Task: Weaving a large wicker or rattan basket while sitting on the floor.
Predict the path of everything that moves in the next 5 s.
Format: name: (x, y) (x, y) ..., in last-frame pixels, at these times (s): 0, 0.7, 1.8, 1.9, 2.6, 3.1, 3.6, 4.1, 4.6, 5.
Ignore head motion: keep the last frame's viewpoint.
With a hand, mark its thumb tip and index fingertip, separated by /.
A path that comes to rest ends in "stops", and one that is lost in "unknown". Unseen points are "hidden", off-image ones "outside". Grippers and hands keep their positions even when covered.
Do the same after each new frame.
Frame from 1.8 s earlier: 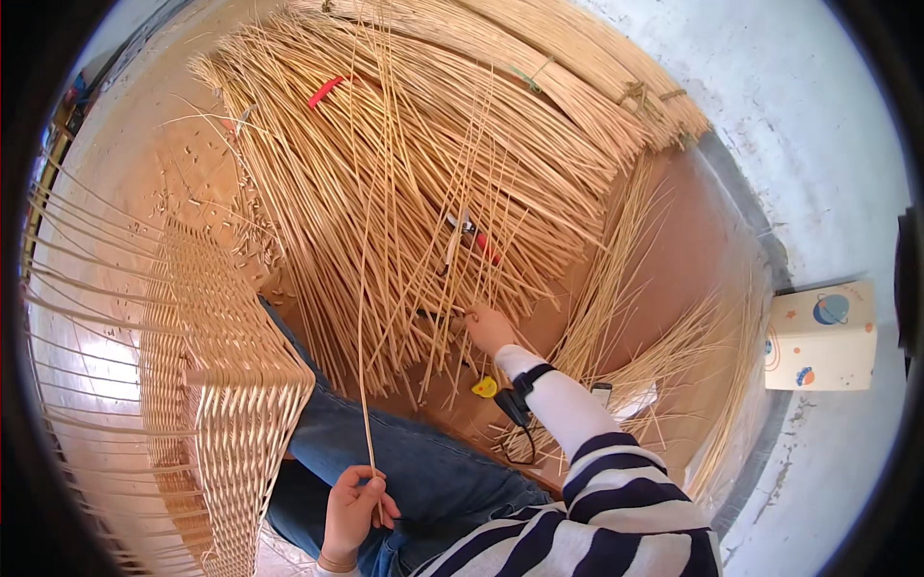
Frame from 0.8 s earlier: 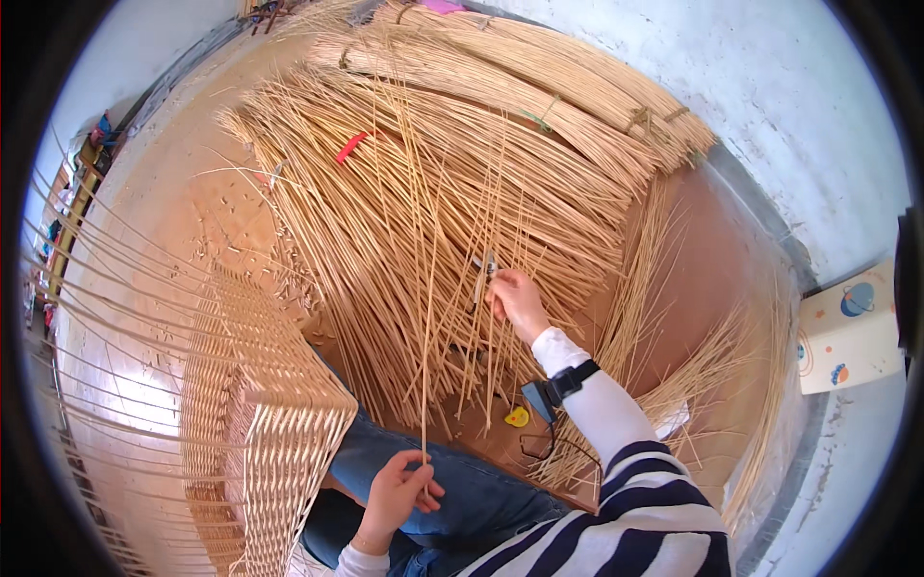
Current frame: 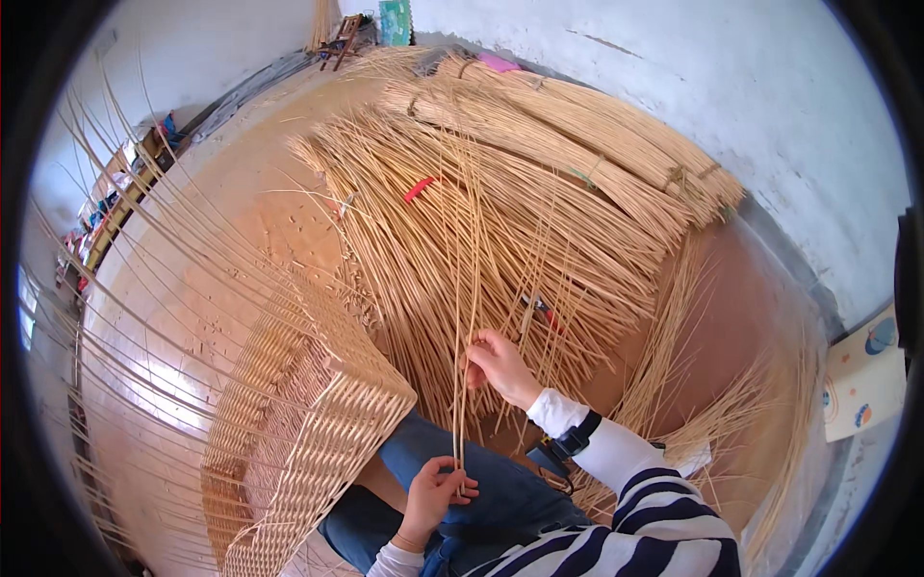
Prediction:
rectangular wicker basket: (292, 418) (292, 418) (292, 418) (292, 418) (292, 418) (312, 442) (310, 447) (311, 440) (307, 441) (302, 440)
long wicker strand: (458, 317) (436, 327) (397, 417) (388, 428) (317, 424) (320, 427) (310, 424) (332, 407) (246, 398) (324, 396)
long wicker strand: (476, 296) (483, 337) (476, 483) stops
left hand: (462, 472)/(459, 465) (438, 488)/(438, 479) (463, 518)/(461, 508) (455, 519)/(455, 508) (323, 545)/(319, 542) (295, 488)/(286, 476) (290, 494)/(283, 483) (306, 457)/(303, 454) (299, 454)/(300, 463) (281, 476)/(276, 480)
right hand: (472, 348)/(469, 344) (457, 374)/(449, 367) (418, 439)/(403, 453) (406, 447)/(393, 458) (316, 423)/(317, 422) (330, 413)/(325, 408) (324, 408)/(327, 413) (331, 413)/(330, 414) (213, 398)/(185, 361) (331, 399)/(322, 358)

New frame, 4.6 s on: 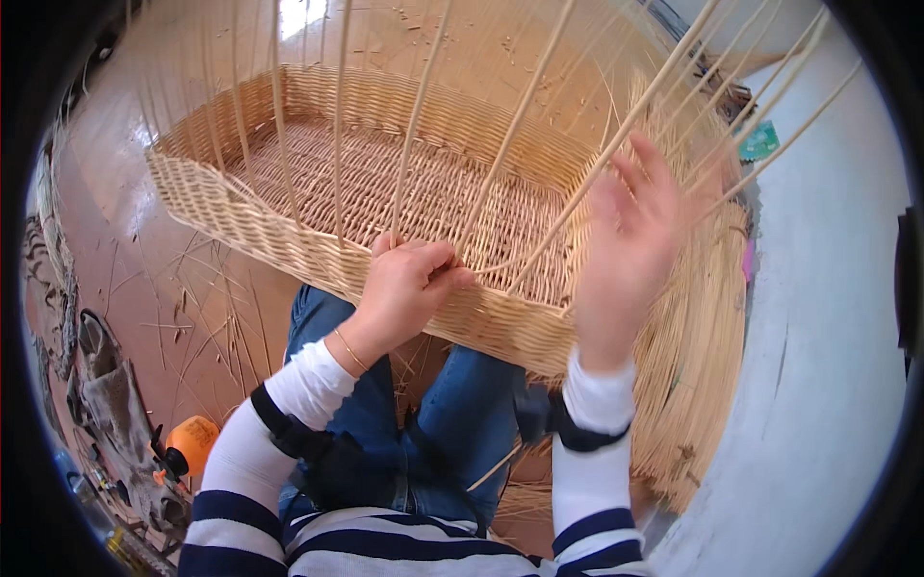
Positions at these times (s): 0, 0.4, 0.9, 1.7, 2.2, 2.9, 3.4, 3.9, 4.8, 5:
rectangular wicker basket: (390, 205) (390, 199) (390, 196) (413, 188) (430, 178) (433, 184) (433, 187) (427, 187) (393, 174) (408, 174)
long wicker strand: (592, 228) (644, 358) (611, 324) (660, 398) (556, 375) (528, 349) (551, 313) (576, 244) (591, 178) (606, 187)
left hand: (466, 271)/(448, 271) (414, 250)/(401, 242) (524, 306)/(511, 300) (531, 365)/(553, 333) (523, 362)/(544, 338) (512, 308)/(505, 297) (529, 330)/(543, 304) (529, 304)/(505, 300) (529, 288)/(544, 212) (549, 294)/(561, 217)
right hand: (619, 199)/(671, 154) (633, 356)/(661, 329) (622, 338)/(625, 329) (588, 371)/(588, 359) (536, 402)/(545, 393) (488, 352)/(507, 370) (553, 307)/(539, 306) (599, 234)/(650, 203) (596, 175)/(624, 147) (614, 185)/(630, 171)

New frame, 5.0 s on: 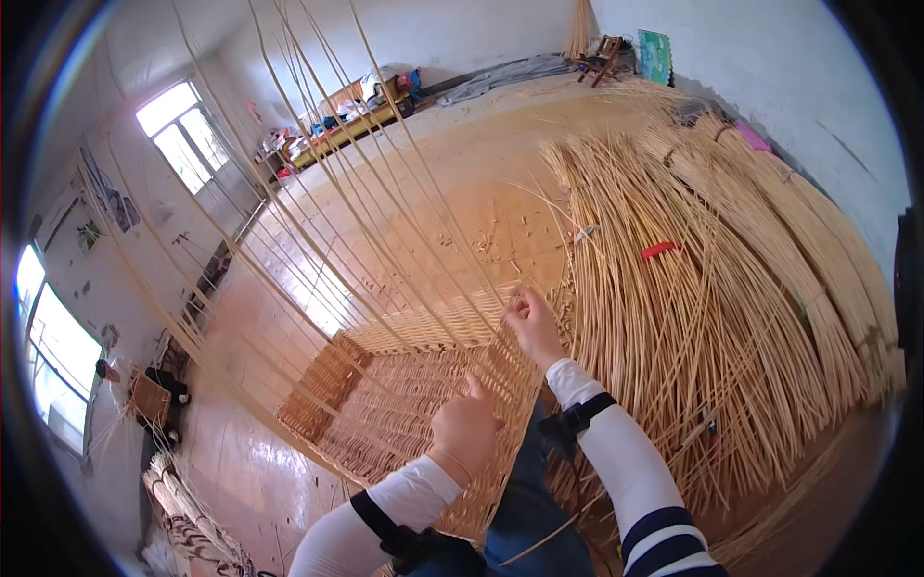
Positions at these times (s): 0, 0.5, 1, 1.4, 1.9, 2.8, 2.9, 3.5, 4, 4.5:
rectangular wicker basket: (419, 404) (411, 406) (430, 393) (444, 399) (451, 397) (456, 397) (456, 397) (456, 396) (459, 395) (415, 417)
long wicker strand: (577, 516) (577, 516) (577, 516) (630, 440) (617, 438) (647, 407) (647, 407) (647, 407) (647, 407) hidden
thin wicker strand: hidden hidden hidden hidden hidden (714, 399) (714, 399) (718, 401) (720, 412) (627, 446)
left hand: (505, 426)/(465, 376) (409, 515)/(405, 486) (425, 497)/(425, 481) (472, 436)/(472, 422) (492, 438)/(493, 421) (429, 525)/(436, 527) (396, 508)/(401, 509) (366, 480)/(357, 463) (374, 469)/(367, 466) (418, 520)/(416, 510)
right hand: (502, 309)/(510, 282) (514, 312)/(519, 293) (624, 479)/(613, 487) (547, 479)/(539, 484) (554, 463)/(547, 463) (647, 448)/(654, 442) (648, 461)/(655, 458) (649, 459)/(650, 465) (690, 449)/(683, 454) (570, 488)/(565, 485)

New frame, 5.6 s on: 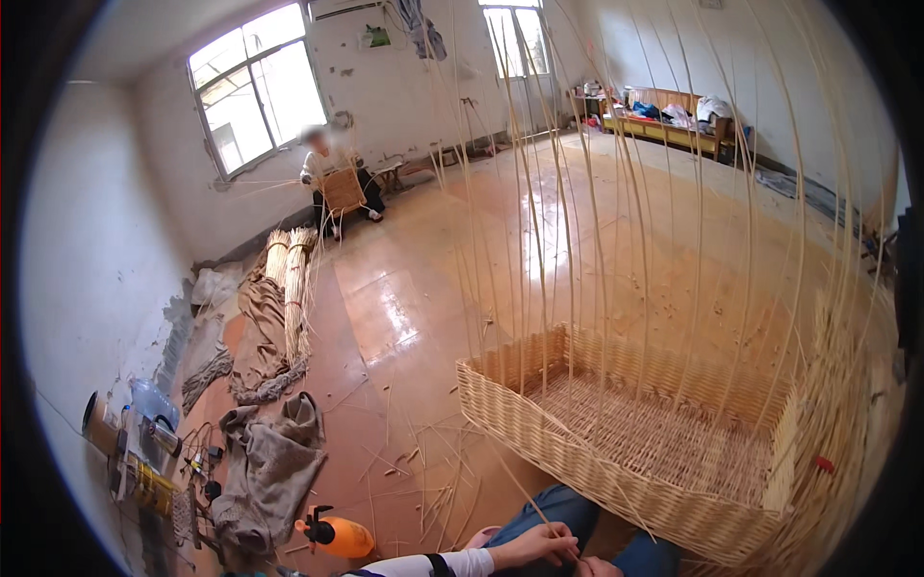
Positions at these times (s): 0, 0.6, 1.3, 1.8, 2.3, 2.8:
thin wicker strand: (517, 483) (526, 480) (520, 487) (450, 376) (406, 421) (395, 390)
left hand: (573, 538)/(572, 543) (574, 538)/(568, 541) (553, 528)/(550, 527) (537, 444)/(538, 450) (512, 418)/(518, 424) (492, 416)/(490, 422)
right hand: (584, 564)/(583, 560) (584, 563)/(582, 561) (577, 566)/(577, 569) (569, 518)/(579, 500) (451, 532)/(456, 550) (445, 554)/(451, 558)

